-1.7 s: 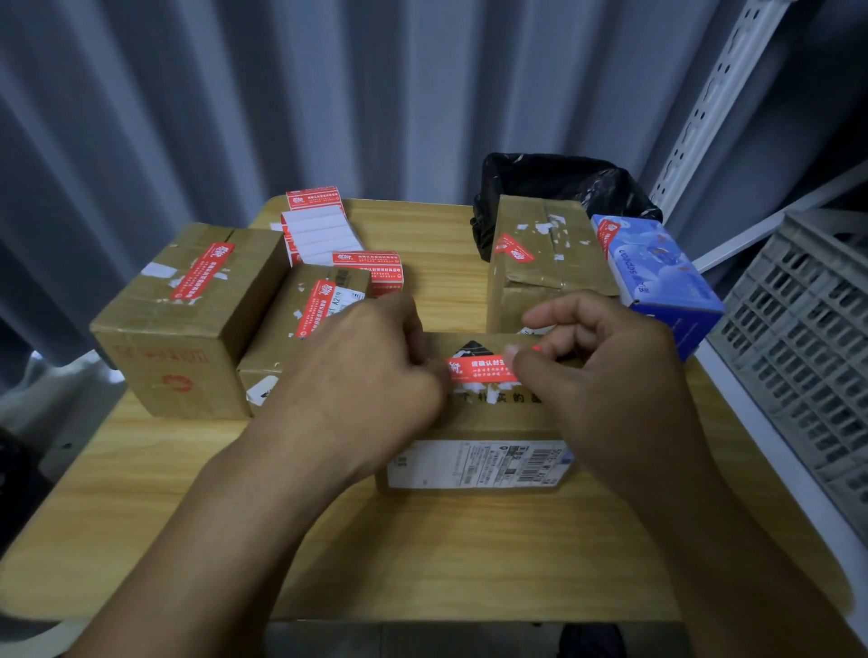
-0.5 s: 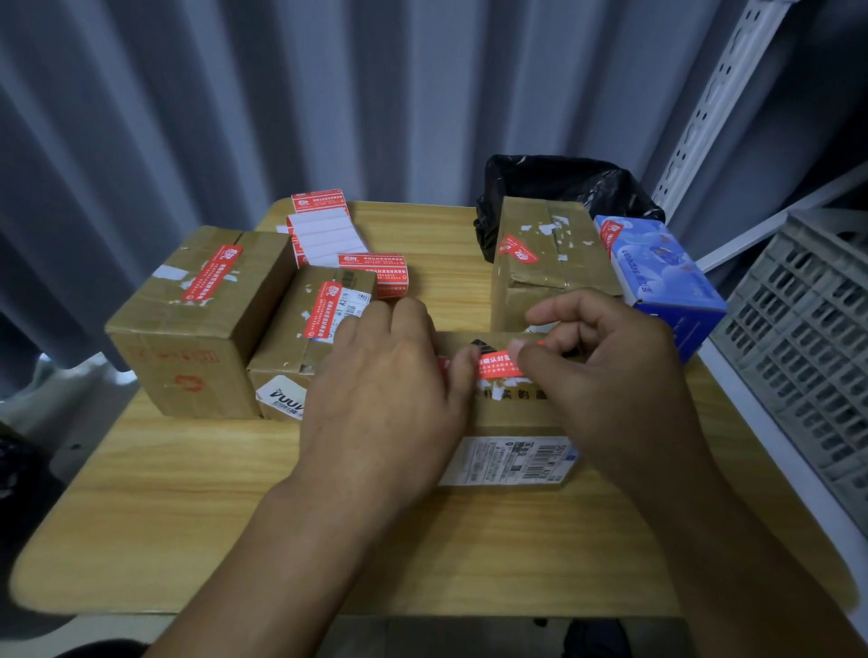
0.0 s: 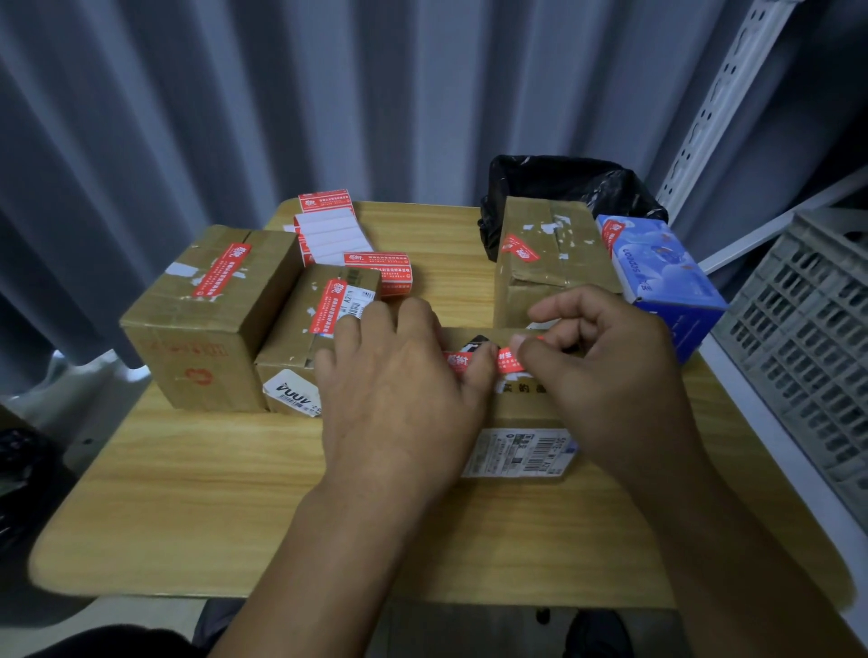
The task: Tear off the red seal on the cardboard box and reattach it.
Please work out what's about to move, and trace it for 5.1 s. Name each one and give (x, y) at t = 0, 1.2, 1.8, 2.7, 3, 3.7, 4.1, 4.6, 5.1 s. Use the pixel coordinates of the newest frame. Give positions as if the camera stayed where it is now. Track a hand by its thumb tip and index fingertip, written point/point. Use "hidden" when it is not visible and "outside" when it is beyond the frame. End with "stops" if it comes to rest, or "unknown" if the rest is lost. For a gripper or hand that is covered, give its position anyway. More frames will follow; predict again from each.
left hand: (491, 333)/(436, 341) (449, 342)/(438, 347) (450, 341)/(438, 345) (444, 334)/(438, 342) (431, 335)/(439, 339) (429, 335)/(434, 328) (459, 336)/(432, 321) (433, 339)/(435, 331) (484, 435)/(459, 324)
right hand: (515, 336)/(528, 318) (495, 338)/(523, 299) (506, 343)/(538, 300) (519, 336)/(553, 295) (522, 336)/(542, 304) (543, 333)/(541, 310) (520, 342)/(537, 310) (580, 337)/(562, 312) (541, 350)/(561, 319)

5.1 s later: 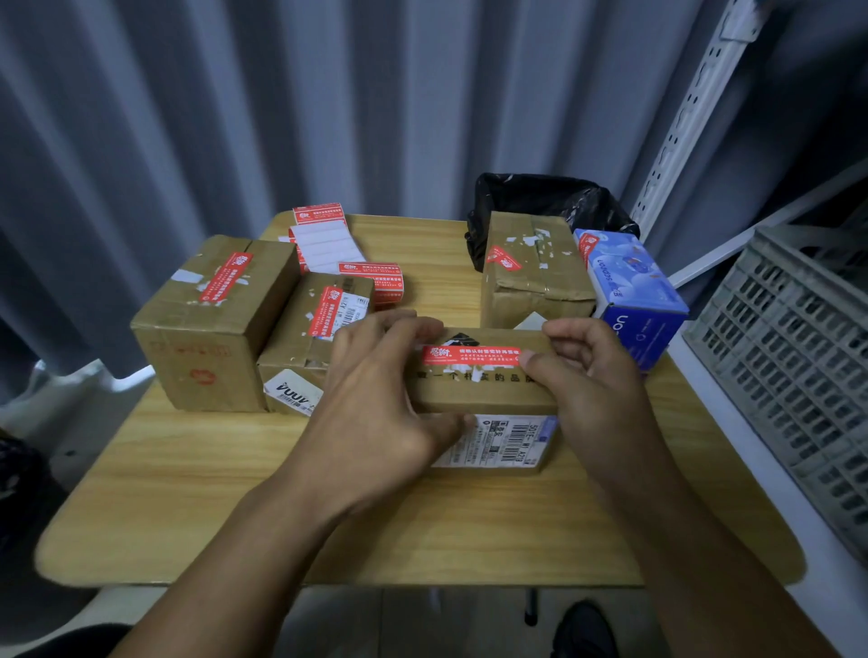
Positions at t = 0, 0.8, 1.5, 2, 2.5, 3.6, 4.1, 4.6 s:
small cardboard box with black triangle logo: (468, 397) (471, 397) (434, 472) (359, 424) (372, 398) (379, 333) (389, 312) (393, 309)
red seal sticker: (471, 355) (476, 358) (460, 362) (397, 332) (403, 324) (405, 286) (406, 271) (406, 271)
larger cardboard box with white label scraps: (536, 273) (536, 273) (536, 273) (536, 273) (536, 273) (536, 273) (516, 288) (517, 303)
left hand: (471, 425)/(448, 326) (481, 428)/(443, 316) (427, 465)/(396, 303) (458, 424)/(357, 344) (405, 421)/(382, 326) (359, 373)/(376, 295) (411, 366)/(424, 297) (426, 357)/(432, 301)
right hand: (523, 350)/(541, 322) (529, 349)/(540, 320) (530, 349)/(544, 327) (459, 371)/(439, 370) (419, 423)/(424, 355) (422, 362)/(424, 301) (516, 317)/(521, 248) (507, 334)/(517, 280)

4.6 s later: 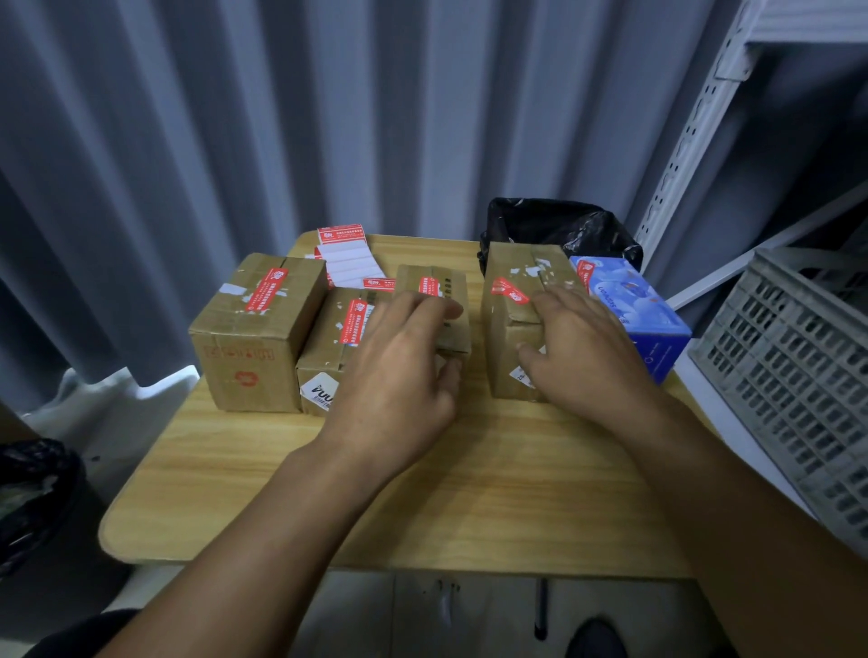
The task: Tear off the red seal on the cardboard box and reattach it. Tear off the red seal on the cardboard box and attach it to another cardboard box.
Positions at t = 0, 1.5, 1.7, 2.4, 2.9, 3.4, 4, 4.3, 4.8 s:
small cardboard box with black triangle logo: (437, 312) (454, 349) stops
larger cardboard box with white label scraps: (530, 315) (558, 324) (560, 332) (575, 403) (627, 486) (577, 512) (542, 483) (558, 480) (582, 361)
red seal sticker: (509, 289) (508, 308) (508, 316) (515, 365) (577, 425) (587, 483) (575, 457) (588, 445) (565, 292)
left hand: (448, 362)/(454, 312) (573, 403)/(568, 336) (573, 413)/(568, 354) (545, 439)/(579, 443) (505, 403)/(534, 374) (504, 455)/(526, 316) (497, 459)/(524, 351) (535, 492)/(499, 377) (576, 398)/(470, 288)
right hand: (519, 344)/(529, 296) (614, 347)/(595, 334) (601, 339)/(584, 329) (521, 366)/(571, 351) (583, 469)/(583, 372) (617, 514)/(549, 367) (598, 492)/(518, 370) (599, 456)/(554, 369) (600, 341)/(648, 284)

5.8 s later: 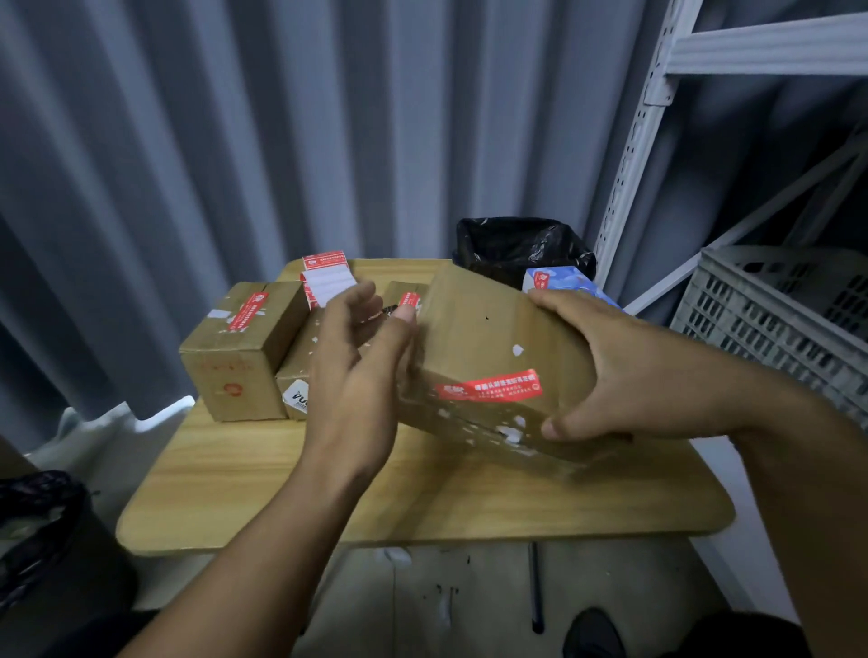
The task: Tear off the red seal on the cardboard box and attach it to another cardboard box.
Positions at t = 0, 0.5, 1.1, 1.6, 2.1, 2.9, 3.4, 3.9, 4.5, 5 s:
larger cardboard box with white label scraps: (509, 366) (477, 450) (467, 447) stops
red seal sticker: (488, 388) (476, 478) (454, 461) (449, 464) (451, 464) (449, 468) (440, 476) (434, 481) (440, 490) (453, 486)
left hand: (402, 312)/(386, 286) (373, 349)/(373, 332) (406, 410)/(422, 379) (411, 406)/(435, 390) (410, 406)/(434, 393) (410, 404)/(435, 391) (411, 405)/(435, 392) (414, 402)/(437, 394) (414, 403)/(434, 392) (414, 402)/(431, 389)
right hand: (549, 435)/(523, 292) (544, 496)/(470, 366) (476, 428)/(472, 402) (475, 437)/(473, 439) (477, 426)/(481, 439) (462, 468)/(480, 456) (469, 481)/(485, 477) (473, 496)/(485, 488) (472, 502)/(487, 493) (487, 478)/(503, 466)

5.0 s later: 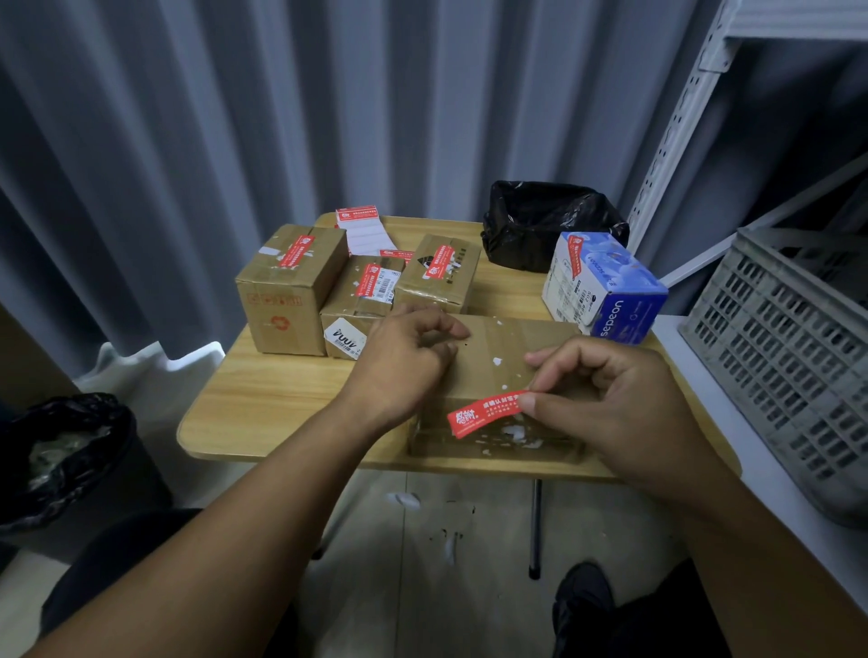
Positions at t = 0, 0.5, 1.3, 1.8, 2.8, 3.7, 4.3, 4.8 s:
larger cardboard box with white label scraps: (494, 387) (506, 386) (519, 385) (498, 387) stops
red seal sticker: (488, 411) (521, 371) (531, 324) (507, 299) (493, 314) (489, 337) (489, 341) (488, 345)
left hand: (451, 341)/(468, 331) (482, 409)/(479, 328) (471, 335)/(451, 327) (449, 303)/(423, 343) (467, 299)/(456, 324) (462, 320)/(447, 341) (462, 325)/(446, 341) (462, 330)/(451, 344)
right hand: (519, 407)/(537, 395) (546, 370)/(567, 360) (561, 325)/(582, 318) (528, 300)/(546, 290) (516, 306)/(533, 305) (508, 321)/(526, 329) (500, 334)/(526, 333) (499, 338)/(525, 339)

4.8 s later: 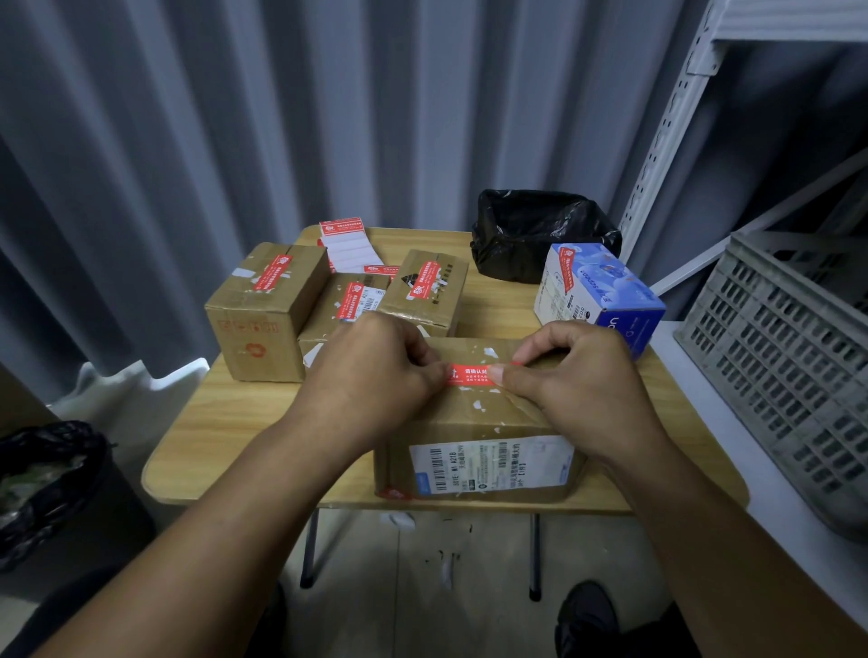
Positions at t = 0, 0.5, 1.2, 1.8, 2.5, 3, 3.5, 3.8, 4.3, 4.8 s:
red seal sticker: (476, 374) (479, 376) (483, 374) (478, 377) (480, 376) (473, 376) (472, 374) (456, 374) (471, 374) (479, 374)
left hand: (447, 359)/(436, 375) (448, 360)/(433, 376) (447, 361)/(434, 377) (447, 363)/(434, 378) (447, 361)/(435, 374) (432, 357)/(428, 356) (419, 354)/(424, 347) (409, 357)/(419, 346) (405, 371)/(424, 352) (436, 362)/(434, 367)
right hand: (487, 367)/(515, 367) (486, 368)/(516, 347) (515, 351)/(522, 338) (493, 355)/(516, 328) (502, 355)/(517, 333) (465, 352)/(508, 324) (434, 355)/(484, 326) (464, 330)/(497, 314) (461, 352)/(497, 315) (524, 345)/(529, 301)

